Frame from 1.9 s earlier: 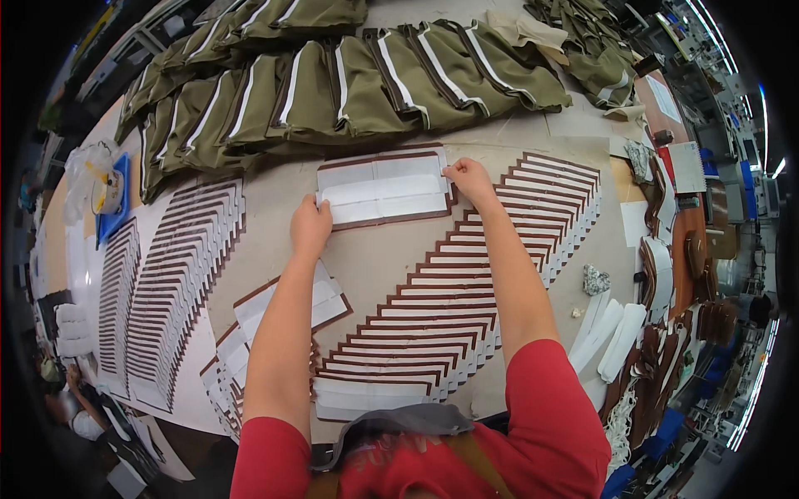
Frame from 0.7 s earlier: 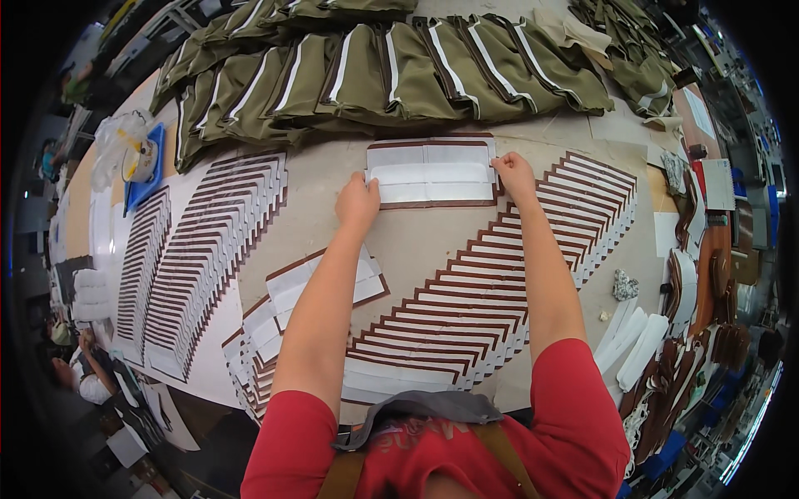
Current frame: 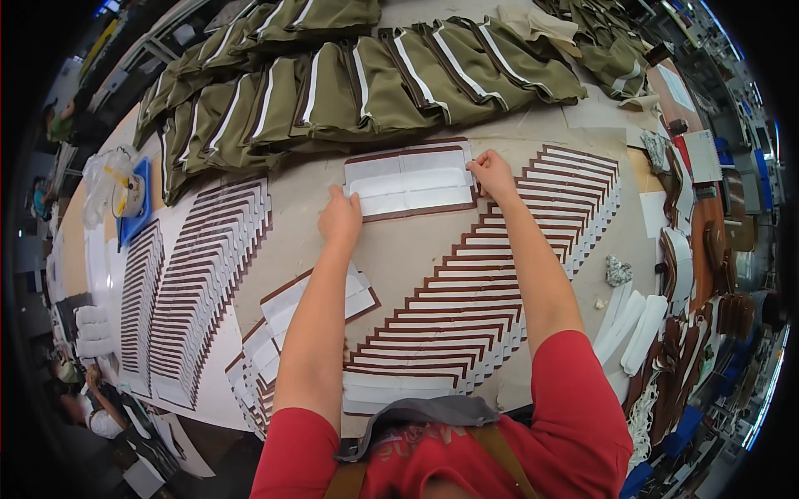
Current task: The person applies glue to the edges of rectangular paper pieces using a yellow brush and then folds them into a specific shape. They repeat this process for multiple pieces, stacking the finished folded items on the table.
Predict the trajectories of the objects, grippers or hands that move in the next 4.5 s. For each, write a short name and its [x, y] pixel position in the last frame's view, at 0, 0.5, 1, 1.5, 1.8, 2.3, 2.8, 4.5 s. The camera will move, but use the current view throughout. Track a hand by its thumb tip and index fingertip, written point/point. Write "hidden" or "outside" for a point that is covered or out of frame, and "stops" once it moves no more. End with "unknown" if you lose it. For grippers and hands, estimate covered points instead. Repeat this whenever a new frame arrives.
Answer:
white rectangular panel with brown edges: [320, 299] [320, 299] [314, 299] [317, 305] [365, 222] [403, 196] stops
left hand: [353, 196]/[338, 195] [305, 260]/[290, 254] [275, 328]/[262, 324] [278, 332]/[275, 318] [304, 241]/[301, 228] [345, 207]/[333, 199] [344, 209]/[334, 197] [386, 224]/[383, 205]
right hand: [470, 163]/[477, 166] [459, 188]/[455, 184] [358, 280]/[362, 260] [363, 267]/[362, 262] [434, 206]/[432, 209] [459, 179]/[467, 183] [457, 180]/[466, 180] [476, 164]/[480, 168]

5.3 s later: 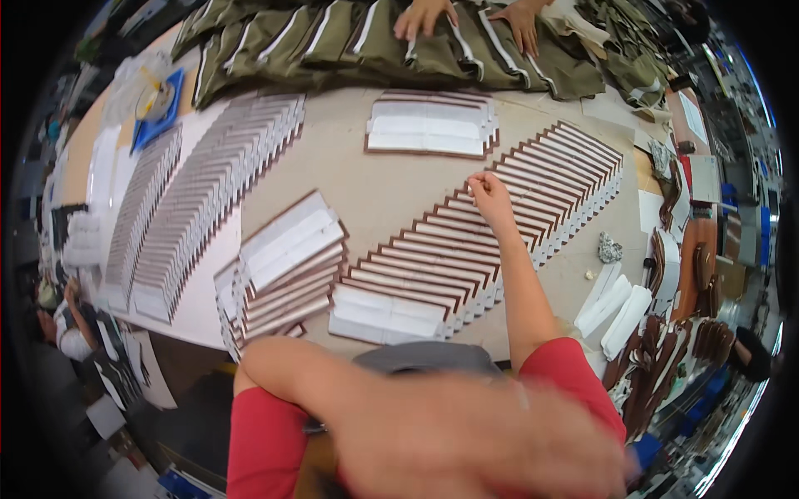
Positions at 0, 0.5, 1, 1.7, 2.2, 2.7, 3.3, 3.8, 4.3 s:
bunch of white brown-edged panels: [291, 241] [291, 241] [291, 241] [287, 240] [294, 229] [326, 205] [347, 178] [312, 231] [313, 233]
right hand: [472, 179]/[469, 181] [447, 212]/[445, 211] [341, 214]/[345, 202] [339, 228]/[353, 211] [347, 201]/[352, 195] [380, 175]/[384, 168] [409, 167]/[408, 162] [363, 207]/[367, 206] [366, 210]/[376, 210]

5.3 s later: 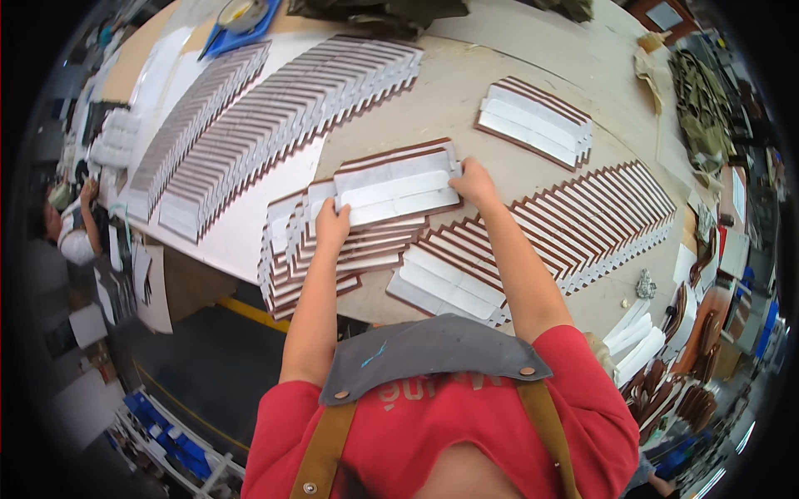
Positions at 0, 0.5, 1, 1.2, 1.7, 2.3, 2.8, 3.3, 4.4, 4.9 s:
bunch of white brown-edged panels: [397, 186] [472, 139] [507, 137] [507, 138] [508, 137] [514, 128] stops
bunch of white brown-edged panels: hidden [380, 199] [380, 199] [380, 199] [380, 199] [380, 199] [358, 212] [377, 188] [394, 169] [384, 199]
left hand: [347, 207]/[336, 205] [412, 134]/[403, 130] [460, 122]/[448, 113] [459, 122]/[448, 114] [460, 123]/[447, 116] [359, 180]/[350, 170] [320, 242]/[309, 228] [324, 245]/[304, 230] [325, 213]/[319, 205] [339, 212]/[330, 213]
right hand: [456, 181]/[463, 168] [531, 156]/[531, 161] [559, 155]/[563, 161] [560, 156]/[564, 164] [559, 155]/[566, 162] [525, 167]/[523, 176] [410, 206]/[424, 197] [436, 174]/[445, 163] [460, 160]/[455, 151] [444, 181]/[450, 182]

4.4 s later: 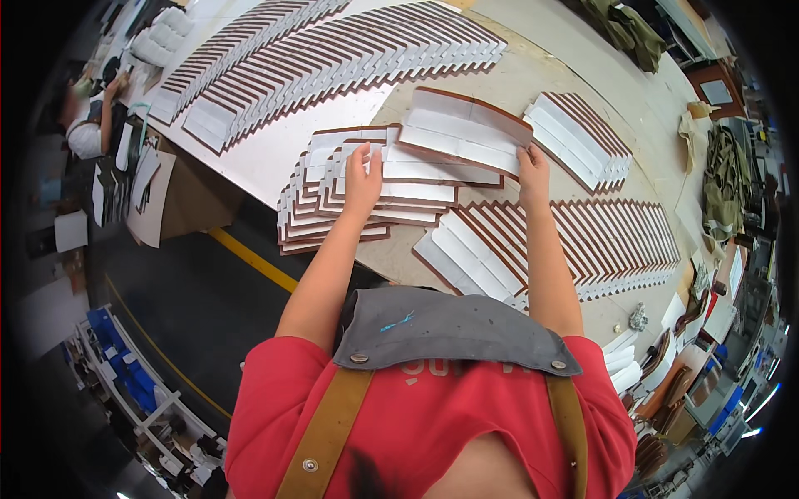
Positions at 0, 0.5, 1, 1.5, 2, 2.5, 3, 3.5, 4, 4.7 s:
bunch of white brown-edged panels: [463, 133] [441, 159] [440, 160] [440, 162] [441, 160] [549, 143] [556, 147] [556, 147] [554, 148] [556, 142]
left hand: [378, 154]/[370, 146] [385, 161]/[373, 160] [378, 163]/[368, 162] [381, 164]/[367, 156] [374, 161]/[366, 160] [485, 118]/[476, 108] [500, 120]/[491, 111] [500, 117]/[492, 110] [499, 116]/[491, 106] [359, 159]/[353, 146]
right hand: [517, 149]/[514, 140] [493, 164]/[497, 167] [487, 168]/[494, 171] [491, 167]/[497, 165] [485, 166]/[489, 157] [580, 171]/[578, 173] [582, 179]/[587, 185] [583, 175]/[588, 185] [582, 174]/[587, 182] [528, 170]/[520, 171]

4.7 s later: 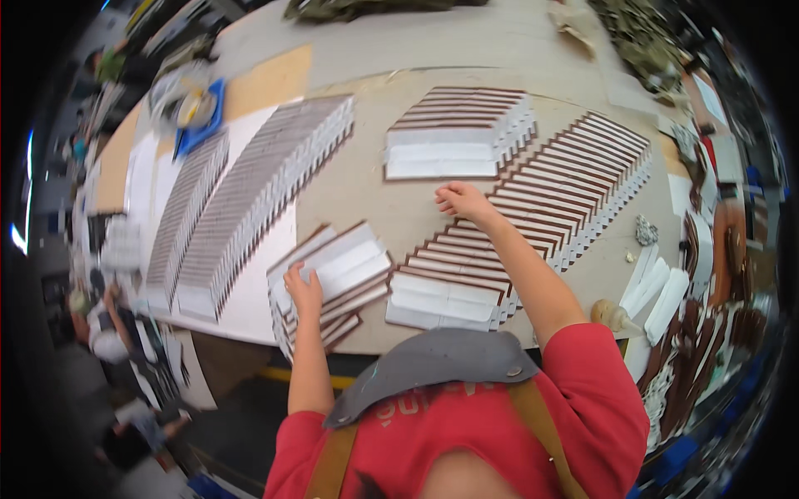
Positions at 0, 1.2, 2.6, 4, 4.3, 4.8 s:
bunch of white brown-edged panels: [342, 263] [336, 245] [389, 267] [379, 231] [376, 234] [359, 234]
left hand: [311, 272]/[300, 265] [325, 315]/[300, 307] [321, 284]/[300, 276] [304, 305]/[293, 291] [311, 285]/[301, 275] [312, 249]/[326, 246]
right hand: [440, 190]/[436, 195] [384, 211]/[387, 199] [438, 206]/[432, 192] [438, 206]/[442, 207] [440, 202]/[440, 200] [431, 204]/[429, 200]

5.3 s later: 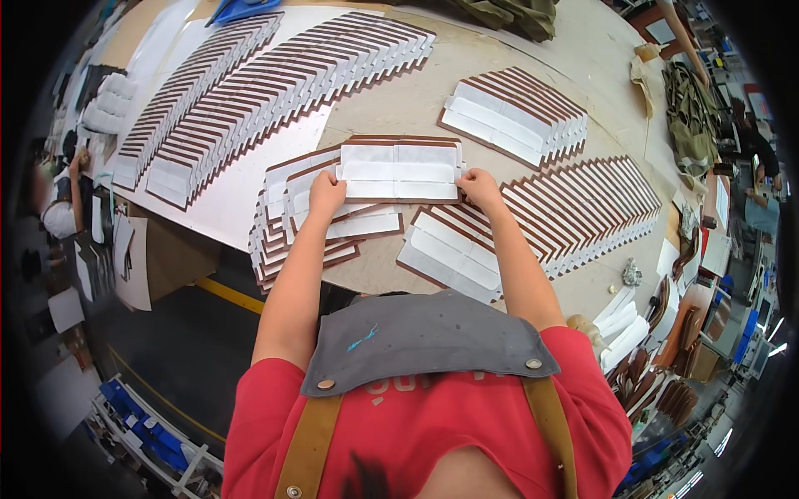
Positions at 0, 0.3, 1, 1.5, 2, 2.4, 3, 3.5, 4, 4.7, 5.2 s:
bunch of white brown-edged panels: [399, 171] [399, 172] [397, 172] [395, 170] [394, 176] [407, 157] [451, 191] [471, 136] stops
left hand: [342, 182]/[333, 186] [339, 183]/[332, 187] [337, 184]/[329, 186] [342, 181]/[331, 182] [336, 191]/[323, 180] [344, 157]/[344, 149] [385, 185]/[382, 178] [421, 119]/[413, 111] [422, 116]/[413, 109] [413, 124]/[407, 107] [408, 120]/[402, 107]
right hand: [458, 181]/[464, 185] [455, 181]/[462, 186] [452, 176]/[459, 180] [454, 175]/[465, 163] [451, 177]/[455, 169] [472, 170]/[474, 165] [513, 207]/[514, 202] [525, 154]/[530, 161] [527, 153]/[529, 160] [541, 154]/[543, 155] [528, 151]/[533, 150]

